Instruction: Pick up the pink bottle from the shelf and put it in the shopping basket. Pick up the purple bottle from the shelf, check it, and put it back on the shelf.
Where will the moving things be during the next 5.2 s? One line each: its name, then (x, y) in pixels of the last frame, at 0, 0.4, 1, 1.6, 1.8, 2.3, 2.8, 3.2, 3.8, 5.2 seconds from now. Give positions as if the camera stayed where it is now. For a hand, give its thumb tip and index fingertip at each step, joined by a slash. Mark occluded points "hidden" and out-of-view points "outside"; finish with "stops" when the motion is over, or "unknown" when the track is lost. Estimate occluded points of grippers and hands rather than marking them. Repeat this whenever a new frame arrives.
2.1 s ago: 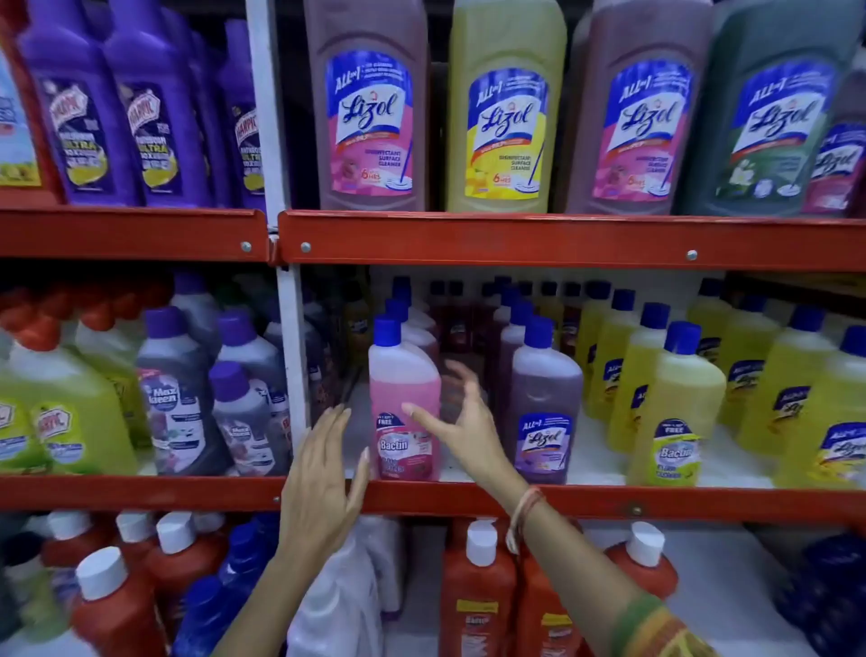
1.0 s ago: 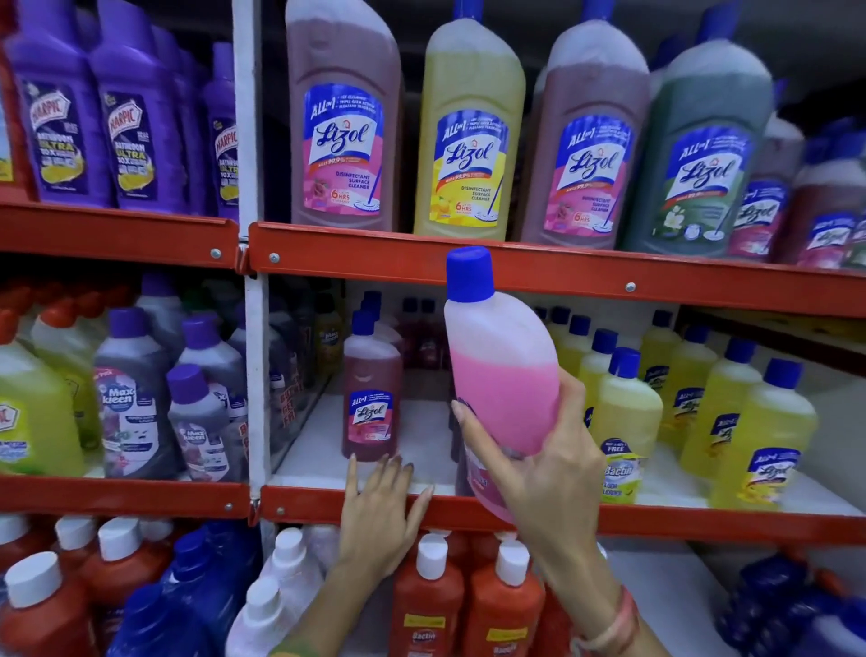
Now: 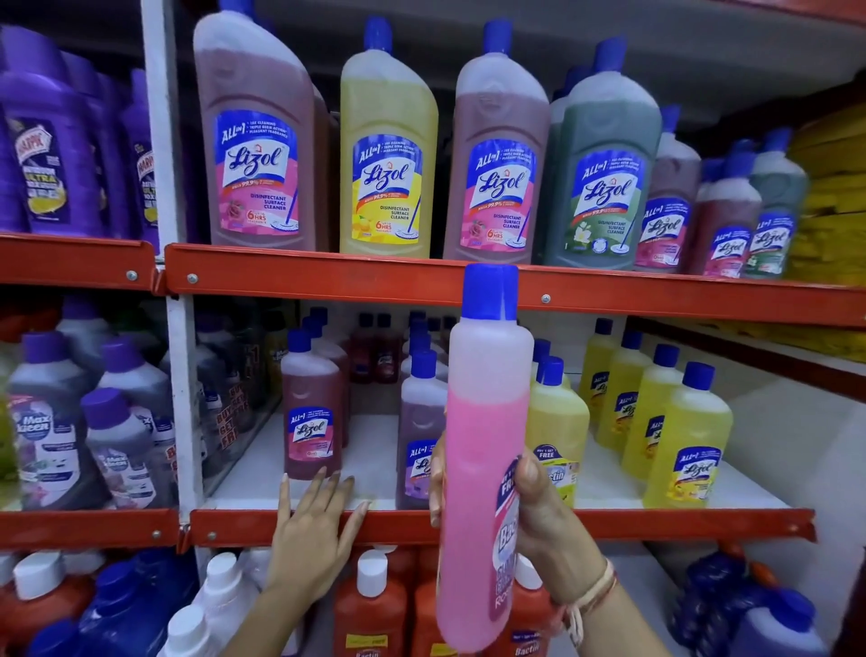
pink Bactin floor cleaner bottle: (483, 467) (480, 440) (537, 503) outside outside outside outside outside hidden hidden
purple Lizol bottle: (422, 436) (422, 436) (422, 436) (422, 436) (422, 436) (422, 436) (422, 436) (422, 436) (422, 436) (505, 417)
left hand: (364, 502)/(349, 489) (370, 351)/(397, 329) (559, 484)/(534, 421) outside outside outside outside outside (396, 512)/(391, 482) (377, 504)/(376, 483)
right hand: (482, 452)/(418, 441) (480, 484)/(460, 419) (504, 538)/(513, 463) outside outside outside outside outside (461, 496)/(465, 473) (464, 445)/(517, 421)

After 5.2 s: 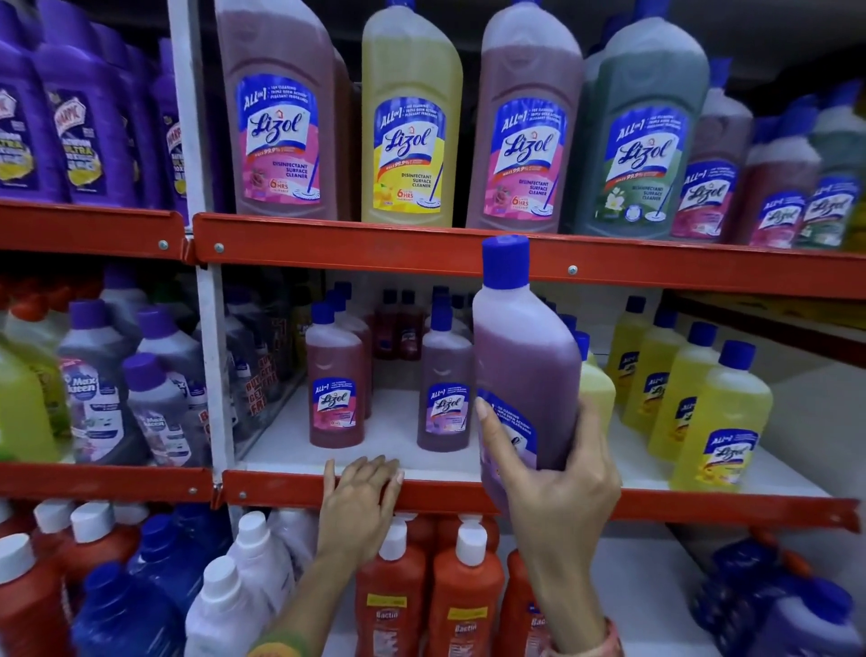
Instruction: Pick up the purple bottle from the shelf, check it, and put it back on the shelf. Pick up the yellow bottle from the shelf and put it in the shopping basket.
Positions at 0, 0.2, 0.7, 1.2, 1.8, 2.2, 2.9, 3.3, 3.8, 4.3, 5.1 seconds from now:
purple Lizol bottle: (524, 386) (534, 398) (541, 452) (522, 427) (448, 389) (446, 402) stops
yellow Bactin floor cleaner bottle: (595, 393) (595, 393) (595, 393) (595, 393) (595, 393) (595, 393) (595, 393) (595, 393) (577, 415) (604, 404) (758, 482)
left hand: (397, 473)/(397, 453) (397, 475)/(396, 450) (399, 477)/(398, 451) (398, 478)/(397, 449) (402, 477)/(394, 443) (402, 476)/(396, 445) (409, 479)/(397, 454) (510, 480)/(502, 449) (538, 497)/(526, 467) (542, 512)/(526, 475) (549, 518)/(520, 478)
right hand: (481, 413)/(536, 392) (480, 426)/(538, 392) (593, 491)/(491, 435) (533, 473)/(481, 427) (435, 404)/(446, 380) (433, 417)/(445, 399) (435, 438)/(453, 411) (533, 424)/(539, 412) (557, 437)/(581, 405) (572, 424)/(611, 406) (714, 525)/(686, 447)

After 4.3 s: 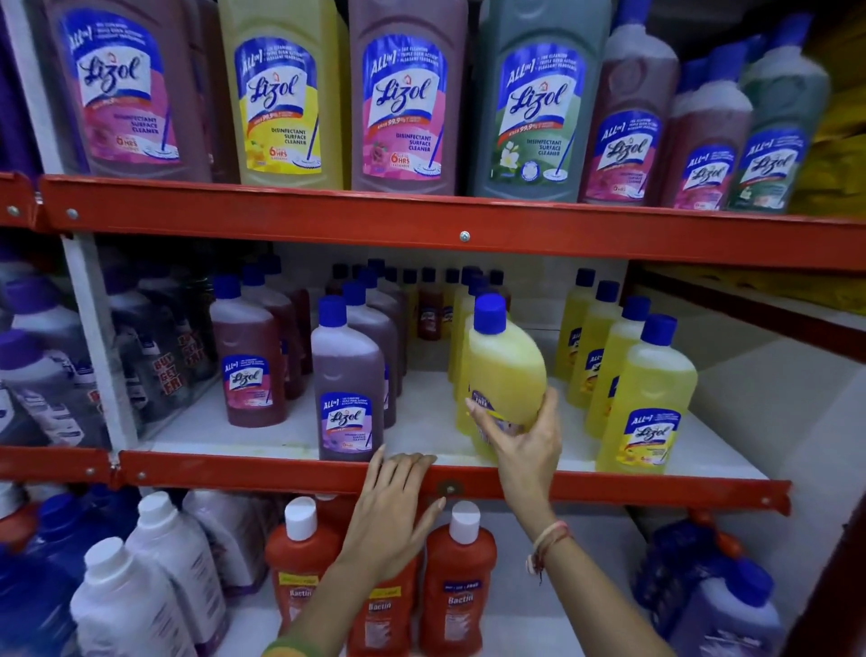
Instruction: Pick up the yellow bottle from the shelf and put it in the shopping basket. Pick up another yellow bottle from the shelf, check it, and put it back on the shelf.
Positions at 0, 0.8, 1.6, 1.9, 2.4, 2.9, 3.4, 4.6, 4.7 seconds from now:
yellow Bactin floor cleaner bottle: (503, 382) (554, 471) (534, 526) (505, 532) (479, 558) outside outside outside hidden
left hand: (444, 493)/(435, 455) (446, 500)/(431, 458) (449, 447)/(449, 429) (498, 352)/(518, 362) (529, 551)/(498, 469) outside outside (497, 615)/(497, 574) (506, 554)/(508, 519)
right hand: (470, 403)/(519, 383) (515, 520)/(531, 430) (514, 556)/(470, 486) (480, 573)/(491, 453) (464, 575)/(500, 483) outside outside (546, 600)/(543, 571) (565, 542)/(566, 515)

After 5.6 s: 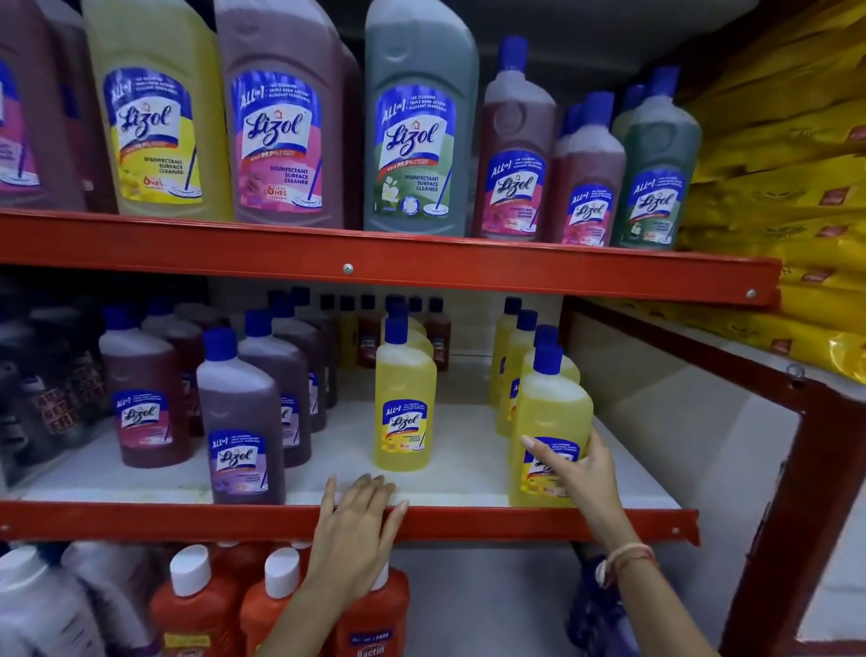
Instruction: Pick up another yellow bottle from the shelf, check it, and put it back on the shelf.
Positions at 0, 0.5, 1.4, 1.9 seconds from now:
yellow Lizol bottle: (549, 433) (551, 414) (491, 452) (513, 410)
right hand: (524, 443)/(551, 420) (497, 409)/(584, 419) (487, 439)/(437, 407) (502, 448)/(482, 394)

